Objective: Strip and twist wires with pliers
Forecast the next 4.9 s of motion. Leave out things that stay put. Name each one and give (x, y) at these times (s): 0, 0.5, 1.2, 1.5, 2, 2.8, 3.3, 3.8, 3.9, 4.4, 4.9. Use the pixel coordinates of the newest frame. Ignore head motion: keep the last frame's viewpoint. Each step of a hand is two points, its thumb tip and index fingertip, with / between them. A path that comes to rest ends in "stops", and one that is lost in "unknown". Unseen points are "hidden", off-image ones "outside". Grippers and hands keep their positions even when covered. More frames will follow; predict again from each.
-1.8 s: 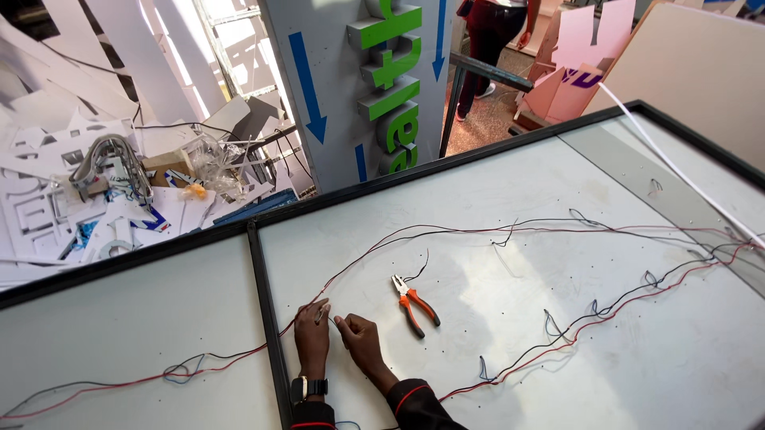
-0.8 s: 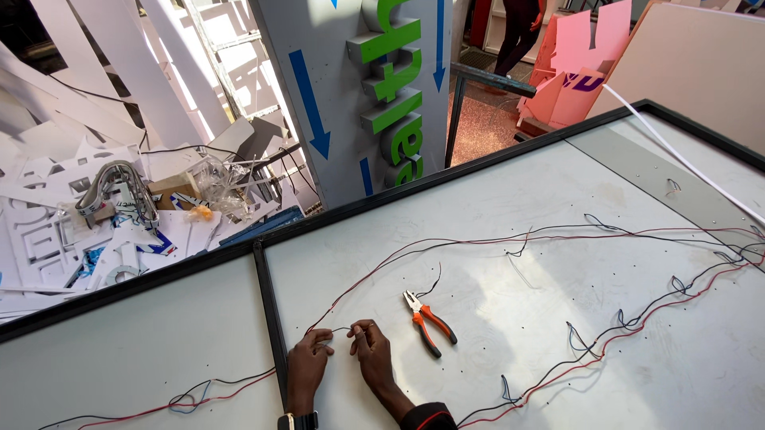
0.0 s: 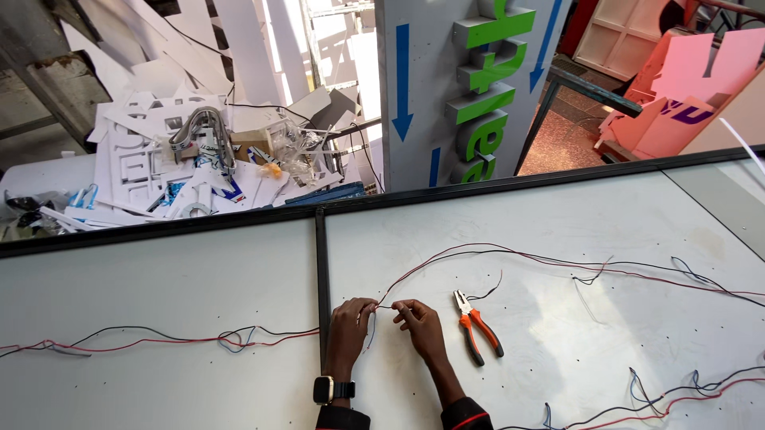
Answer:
long red wire: (381, 301) (383, 300) (380, 304) (381, 302) (380, 303) (383, 305) (386, 311) (389, 316) (387, 314) (382, 306) (375, 309)
short blue wire piece: (374, 320) (375, 312) (374, 310) (376, 314) (374, 324) (374, 334) (376, 333) (375, 341) (375, 339) stops
left hand: (374, 307)/(382, 307) (378, 306)/(379, 302) (368, 309)/(379, 306) (372, 312)/(377, 302) (376, 303)/(379, 311) (381, 313)/(382, 310) (387, 317)/(382, 318) (389, 319)/(385, 319) (388, 316)/(383, 321) (378, 310)/(380, 315) (370, 307)/(377, 310)
right hand: (396, 306)/(390, 312) (381, 298)/(380, 304) (383, 301)/(384, 306) (386, 299)/(387, 304) (381, 300)/(388, 306) (379, 299)/(386, 307) (379, 300)/(381, 305) (379, 301)/(383, 306) (381, 298)/(383, 304) (386, 294)/(388, 303) (375, 311)/(380, 319)

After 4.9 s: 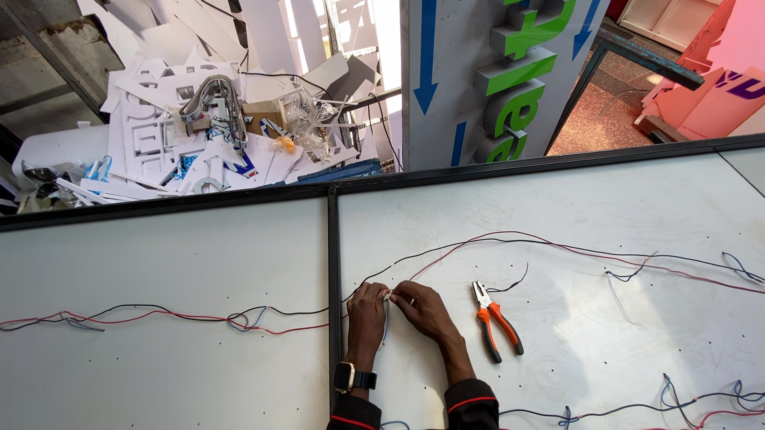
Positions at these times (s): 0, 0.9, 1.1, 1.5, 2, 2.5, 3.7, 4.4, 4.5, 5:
left hand: (384, 293)/(392, 295) (396, 298)/(399, 290) (398, 299)/(401, 297) (398, 300)/(400, 300) (386, 294)/(395, 303) (399, 301)/(403, 300) (394, 300)/(402, 299) (391, 293)/(395, 304) (388, 293)/(396, 304) (395, 296)/(400, 305)
right hand: (390, 298)/(395, 306) (399, 283)/(402, 294) (401, 287)/(403, 295) (398, 292)/(399, 298) (390, 303)/(398, 306) (401, 285)/(405, 290) (402, 289)/(405, 297) (403, 309)/(401, 301) (396, 311)/(396, 299) (397, 290)/(399, 293)

